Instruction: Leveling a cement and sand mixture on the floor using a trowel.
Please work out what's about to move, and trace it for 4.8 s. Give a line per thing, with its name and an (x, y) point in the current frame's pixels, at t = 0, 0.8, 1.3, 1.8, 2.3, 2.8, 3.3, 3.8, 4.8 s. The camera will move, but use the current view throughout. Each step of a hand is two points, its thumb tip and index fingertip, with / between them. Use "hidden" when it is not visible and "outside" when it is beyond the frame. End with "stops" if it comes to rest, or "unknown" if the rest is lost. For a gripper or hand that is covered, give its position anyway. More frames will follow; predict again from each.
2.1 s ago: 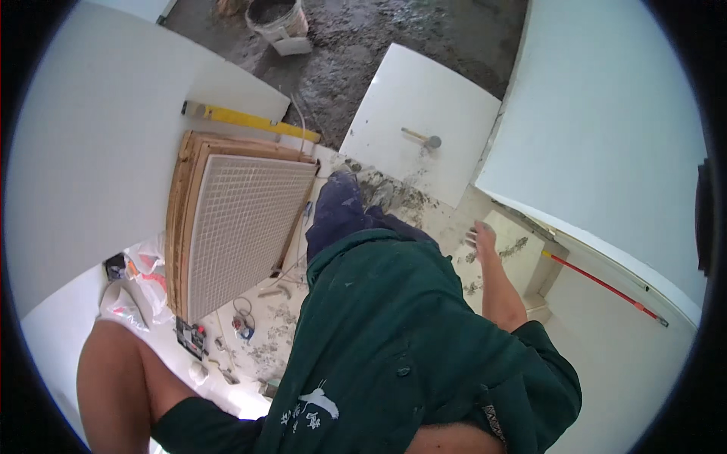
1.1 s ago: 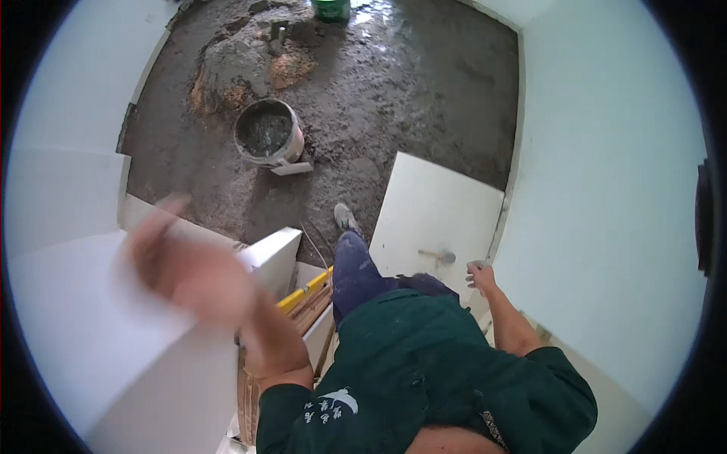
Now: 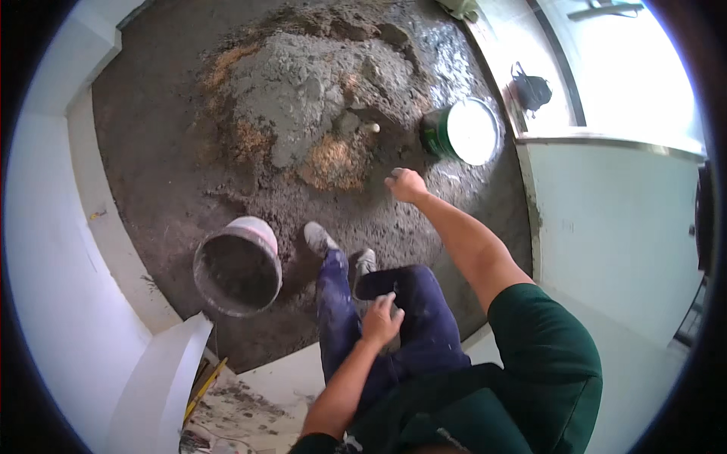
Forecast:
rectangular metal trowel: (361, 132) (374, 146) (325, 146) (317, 151) (288, 133) (313, 117) (309, 79) (298, 70) (309, 119)
left hand: (401, 312)/(393, 296) (490, 303)/(468, 305) (397, 217)/(386, 198) (376, 204)/(373, 187) (365, 201)/(360, 189) (371, 200)/(366, 187) (370, 200)/(364, 188) (369, 202)/(363, 190) (282, 201)/(274, 197)
right hand: (388, 181)/(395, 176) (369, 162)/(378, 156) (328, 154)/(335, 145) (324, 151)/(327, 140) (301, 138)/(310, 131) (317, 133)/(324, 128) (310, 93)/(321, 89) (296, 90)/(307, 83) (311, 120)/(320, 113)

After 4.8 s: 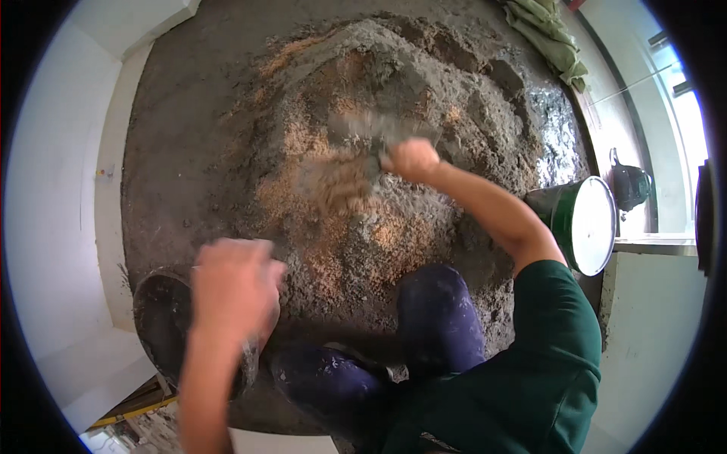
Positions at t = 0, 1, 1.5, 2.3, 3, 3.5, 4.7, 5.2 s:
rectangular metal trowel: (375, 150) (345, 90) (371, 99) (406, 80) (473, 51) (485, 68) (378, 84) (347, 244)
left hand: (281, 272)/(270, 258) (225, 253)/(209, 242) (223, 257)/(206, 244) (221, 261)/(204, 244) (220, 261)/(203, 244) (222, 252)/(207, 235) (214, 261)/(198, 247) (213, 257)/(196, 242)
right hand: (378, 152)/(393, 147) (348, 96)/(366, 104) (372, 107)/(389, 112) (398, 96)/(411, 105) (434, 60)/(442, 73) (479, 73)/(484, 83) (379, 100)/(388, 99) (351, 246)/(362, 238)

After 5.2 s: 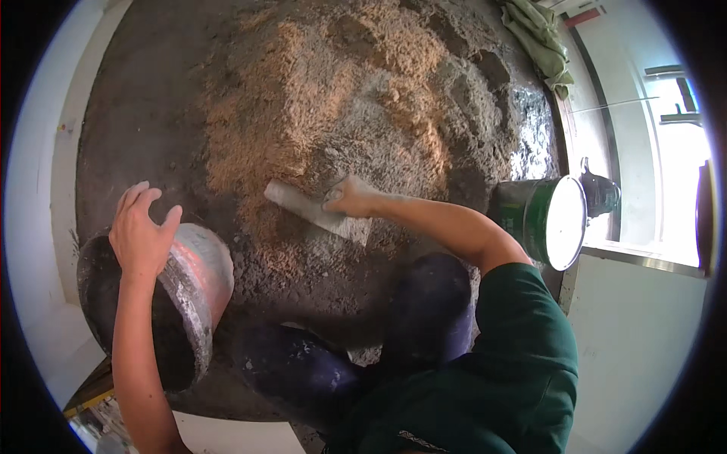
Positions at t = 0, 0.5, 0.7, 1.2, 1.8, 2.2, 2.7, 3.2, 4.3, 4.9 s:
rectangular metal trowel: (318, 211) (343, 158) (293, 178) (444, 75) (391, 121) (352, 160) (340, 91) (295, 188) (397, 237) (504, 185)
left hand: (170, 212)/(153, 194) (171, 210)/(155, 193) (162, 214)/(147, 197) (167, 210)/(152, 193) (157, 218)/(142, 204) (168, 208)/(151, 195) (171, 210)/(154, 197) (170, 211)/(151, 200) (153, 205)/(139, 194) (151, 207)/(137, 195)
right hand: (322, 214)/(334, 207) (361, 170)/(355, 170) (301, 188)/(314, 184) (444, 64)/(443, 73) (421, 129)/(425, 130) (369, 150)/(369, 150) (354, 93)/(360, 95) (300, 179)/(306, 179) (410, 236)/(412, 230) (496, 211)/(498, 204)

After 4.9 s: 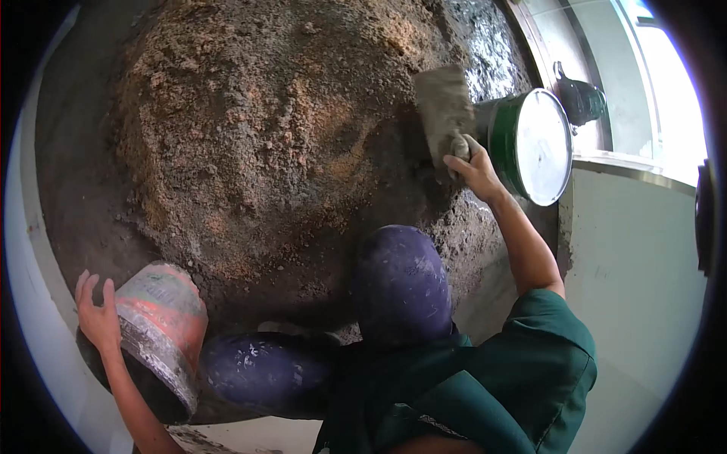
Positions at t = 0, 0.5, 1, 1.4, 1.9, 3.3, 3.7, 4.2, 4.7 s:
rectangular metal trowel: (448, 119) (354, 177) (324, 183) (322, 142) (274, 144) (372, 185) (379, 91) (401, 29) (308, 43)
left hand: (104, 285)/(93, 280) (105, 280)/(94, 276) (102, 278)/(91, 275) (103, 270)/(91, 267) (104, 277)/(92, 273) (99, 275)/(90, 271) (94, 264)/(87, 262) (95, 277)/(87, 274) (101, 277)/(91, 274)
right hand: (443, 154)/(447, 142) (359, 191)/(363, 189) (335, 203)/(340, 195) (327, 160)/(333, 149) (269, 173)/(280, 163) (372, 207)/(380, 198) (374, 116)/(377, 111) (388, 71)/(390, 68) (325, 82)/(327, 70)

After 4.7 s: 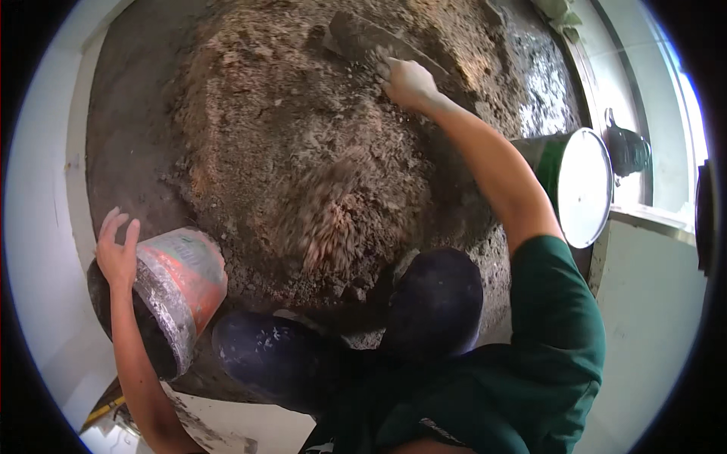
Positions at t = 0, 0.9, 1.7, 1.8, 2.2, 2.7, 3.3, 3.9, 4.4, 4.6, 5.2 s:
rectangular metal trowel: (375, 52) (316, 157) (271, 45) (233, 31) (289, 151) (267, 133) (233, 145) (338, 68) (277, 32) (303, 111) (277, 114)
left hand: (133, 222)/(123, 217) (141, 227)/(128, 221) (143, 227)/(130, 220) (143, 227)/(130, 220) (144, 230)/(130, 219) (145, 232)/(131, 221) (146, 224)/(131, 213) (145, 222)/(132, 210) (149, 225)/(135, 211) (147, 238)/(133, 223) (149, 231)/(134, 218)
right hand: (386, 92)/(390, 81) (340, 161)/(333, 162) (308, 55)/(297, 52) (259, 54)/(256, 47) (318, 156)/(316, 151) (295, 133)/(295, 134) (256, 133)/(253, 134) (333, 92)/(340, 86) (293, 44)/(295, 37) (315, 119)/(312, 117) (285, 119)/(287, 119)

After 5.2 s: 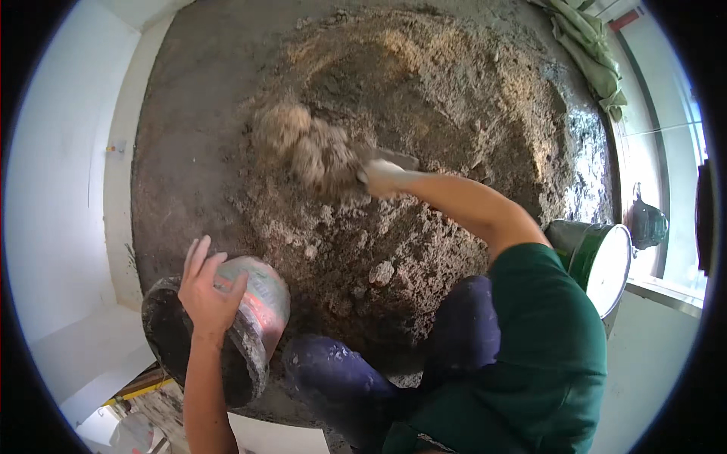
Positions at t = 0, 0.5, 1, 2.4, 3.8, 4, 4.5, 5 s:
rectangular metal trowel: (369, 166) (425, 84) (482, 52) (453, 165) (441, 142) (512, 168) (438, 117) (513, 207)
left hand: (240, 269)/(223, 252) (240, 273)/(225, 256) (239, 273)/(224, 257) (231, 273)/(216, 256) (220, 280)/(208, 264) (221, 281)/(208, 265) (224, 272)/(211, 251) (214, 283)/(204, 264)
right hand: (378, 174)/(378, 173) (422, 108)/(429, 105) (471, 84)/(473, 81) (461, 175)/(456, 164) (440, 169)/(434, 163) (518, 201)/(511, 180) (440, 137)/(443, 139) (497, 207)/(494, 195)

